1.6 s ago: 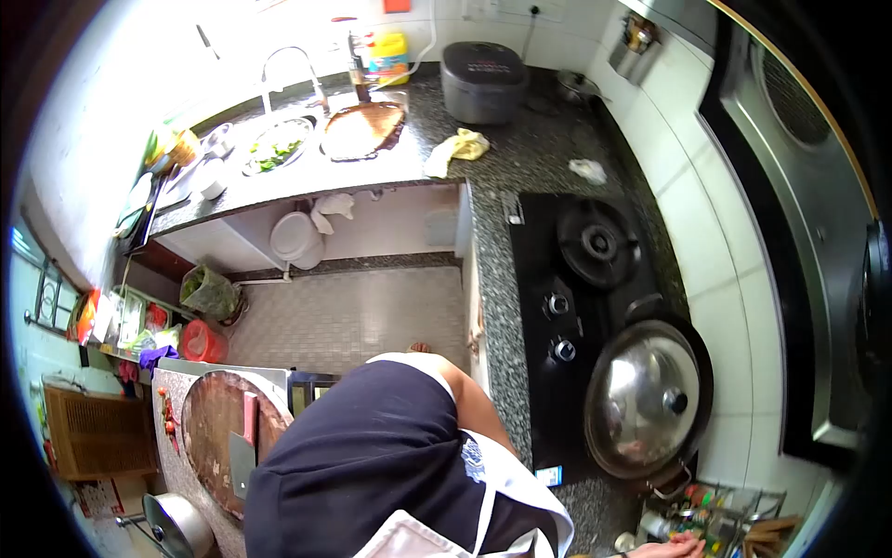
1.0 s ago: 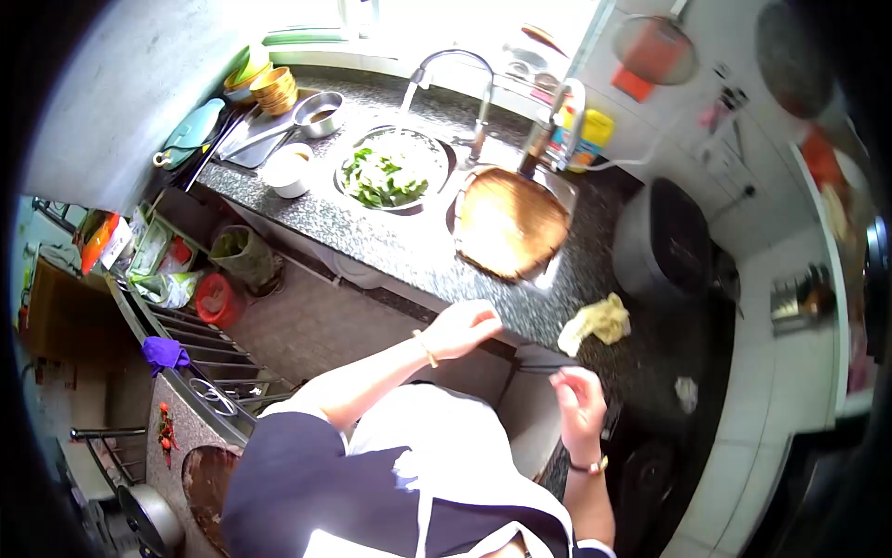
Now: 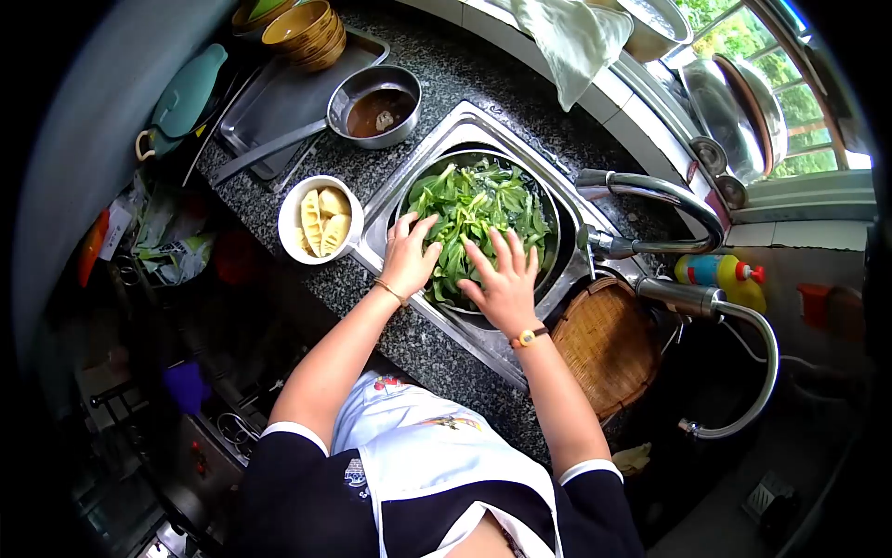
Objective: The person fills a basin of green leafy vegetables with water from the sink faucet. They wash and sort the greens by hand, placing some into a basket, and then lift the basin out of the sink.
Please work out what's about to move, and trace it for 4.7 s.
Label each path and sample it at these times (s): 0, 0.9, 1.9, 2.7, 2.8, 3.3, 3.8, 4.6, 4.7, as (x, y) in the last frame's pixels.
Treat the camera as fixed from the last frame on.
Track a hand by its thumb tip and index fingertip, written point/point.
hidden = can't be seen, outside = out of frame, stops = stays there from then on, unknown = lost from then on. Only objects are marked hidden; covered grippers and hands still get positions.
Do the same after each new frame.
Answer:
pile of leafy greens: (471, 226) (473, 249) (467, 257) (473, 248) (470, 253) (475, 242) (469, 255) stops
left hand: (436, 247)/(431, 219) (491, 189)/(486, 163) (481, 201)/(493, 178) (482, 194)/(502, 167) (476, 198)/(494, 174) (486, 175)/(487, 166) (482, 197)/(499, 173) (471, 204)/(491, 180) (474, 207)/(492, 184)
right hand: (466, 282)/(475, 246) (498, 193)/(509, 179) (500, 212)/(514, 196) (518, 215)/(518, 199) (512, 223)/(512, 202) (524, 211)/(530, 199) (505, 217)/(511, 193) (506, 221)/(511, 190) (501, 224)/(509, 190)

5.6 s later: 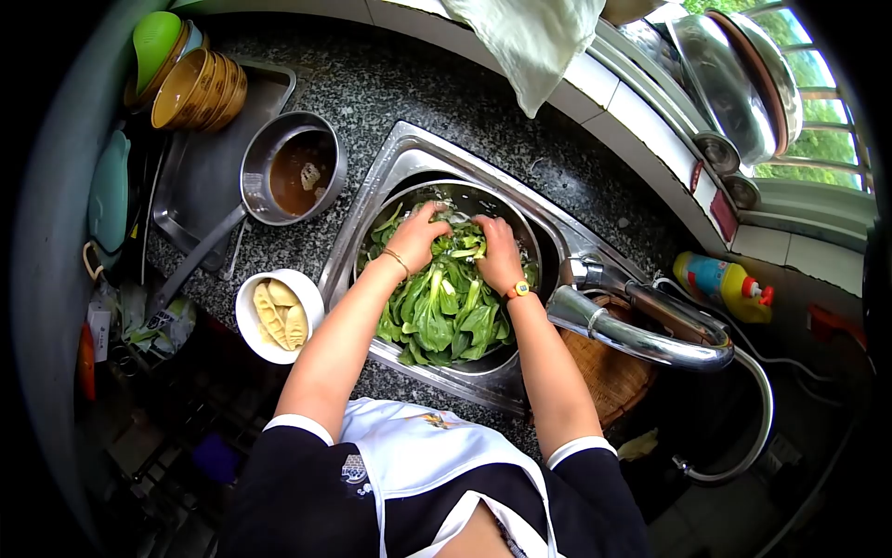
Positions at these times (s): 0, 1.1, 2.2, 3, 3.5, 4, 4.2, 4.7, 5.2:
pile of leafy greens: (446, 290) (445, 291) (442, 275) (444, 278) (459, 275) (446, 273) stops
few green leaf sprigs: hidden hidden (465, 276) (591, 365) stops
left hand: (427, 240)/(446, 233) (434, 233)/(452, 218) (447, 309)/(425, 269) (505, 345)/(524, 316) (448, 302)/(470, 283) (411, 274)/(405, 235) (407, 273)/(412, 230) (411, 280)/(431, 252) (412, 284)/(430, 259)
right hand: (485, 253)/(472, 227) (485, 249)/(479, 223) (471, 272)/(465, 261) (546, 356)/(554, 346) (502, 329)/(516, 310) (478, 300)/(491, 281) (494, 311)/(507, 286) (474, 306)/(489, 289) (500, 300)/(516, 278)

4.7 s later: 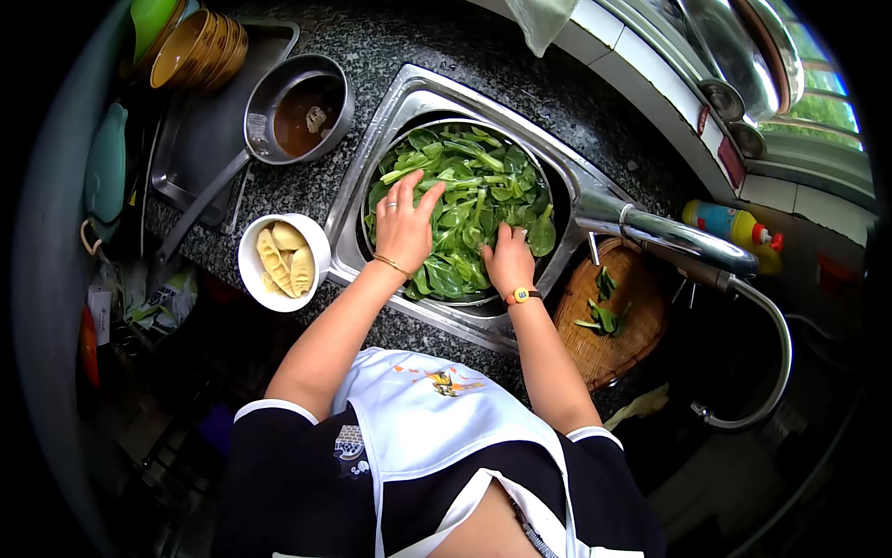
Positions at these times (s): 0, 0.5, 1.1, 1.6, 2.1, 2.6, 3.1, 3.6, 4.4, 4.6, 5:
left hand: (421, 217)/(441, 186) (422, 221)/(440, 195) (419, 218)/(435, 194) (419, 220)/(437, 195) (419, 220)/(436, 195) (426, 216)/(443, 193) (449, 213)/(451, 193) (465, 213)/(459, 213) (462, 224)/(451, 225) (452, 227)/(441, 227) (453, 239)/(444, 237)
right hand: (485, 247)/(499, 229) (512, 238)/(528, 217) (482, 220)/(512, 194) (517, 247)/(524, 234) (479, 264)/(487, 232) (480, 249)/(497, 218) (473, 217)/(480, 203) (464, 236)/(472, 224) (496, 226)/(491, 213) (499, 225)/(495, 218) (490, 222)/(492, 216)

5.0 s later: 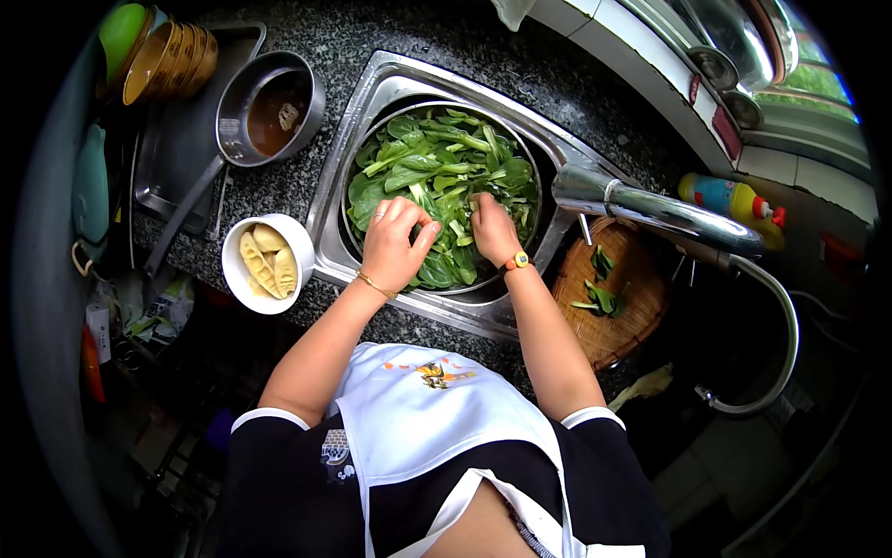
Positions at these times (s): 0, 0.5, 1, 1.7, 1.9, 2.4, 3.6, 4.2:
left hand: (435, 227)/(425, 225) (438, 228)/(428, 226) (460, 194)/(463, 183) (474, 212)/(473, 207) (474, 213)/(477, 207) (482, 212)/(475, 214) (464, 209)/(466, 206) (445, 233)/(447, 226)
right hand: (476, 206)/(478, 200) (503, 176)/(498, 182) (490, 180)/(486, 183) (481, 199)/(483, 197) (483, 205)/(484, 203) (483, 198)/(481, 205) (472, 206)/(470, 199) (502, 230)/(505, 223)

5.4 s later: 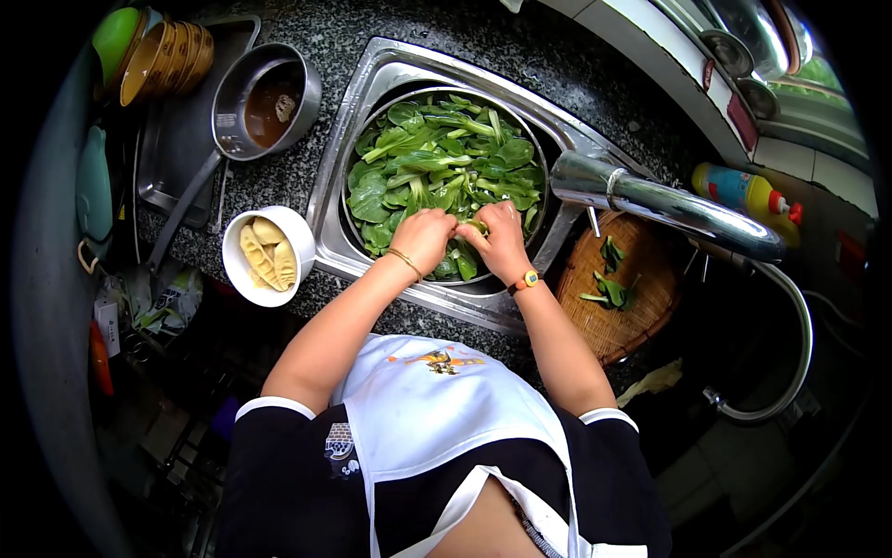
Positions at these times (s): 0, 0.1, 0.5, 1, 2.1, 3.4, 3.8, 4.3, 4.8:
left hand: (450, 232)/(449, 230) (450, 236)/(451, 230) (444, 221)/(450, 204) (435, 221)/(443, 173) (466, 182)/(476, 172) (463, 191)/(469, 174) (456, 185)/(458, 182) (459, 194)/(463, 177) (471, 260)/(469, 249)
right hand: (458, 230)/(477, 227) (456, 245)/(475, 232) (472, 224)/(480, 160) (478, 216)/(481, 175) (461, 255)/(454, 241) (465, 253)/(456, 236) (463, 253)/(454, 233) (464, 223)/(491, 191) (499, 213)/(516, 178)

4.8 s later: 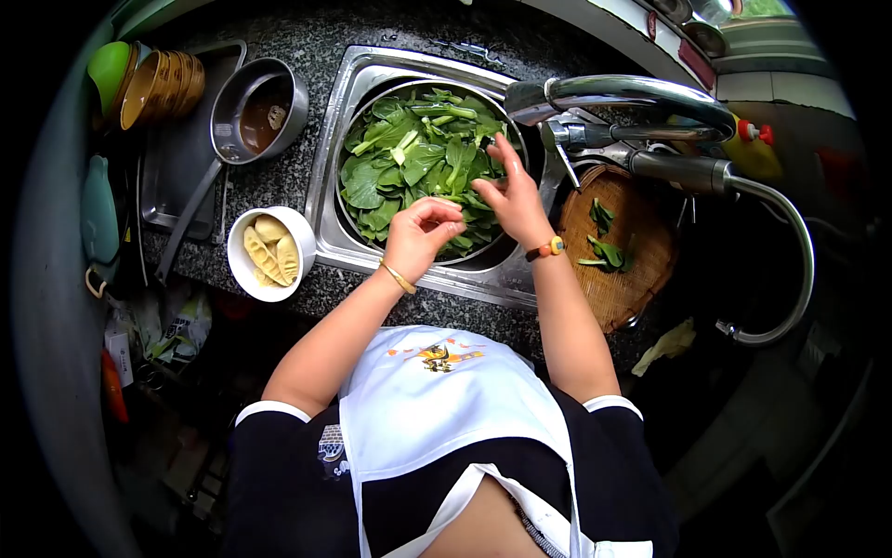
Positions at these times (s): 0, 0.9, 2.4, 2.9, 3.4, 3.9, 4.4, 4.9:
handful of leafy greens: hidden hidden (451, 188) (612, 244) (611, 237) (598, 242) stops
left hand: (461, 226)/(458, 216) (466, 296)/(459, 292) (381, 213)/(359, 182) (414, 224)/(401, 167) (401, 196)/(403, 177) (461, 257)/(482, 208) (391, 207)/(377, 184) (436, 190)/(412, 168)
right hand: (481, 181)/(492, 147) (456, 244)/(452, 201) (464, 207)/(464, 182) (602, 261)/(624, 244) (574, 227)/(581, 218) (481, 175)/(497, 155) (480, 182)/(492, 156) (439, 191)/(472, 157)

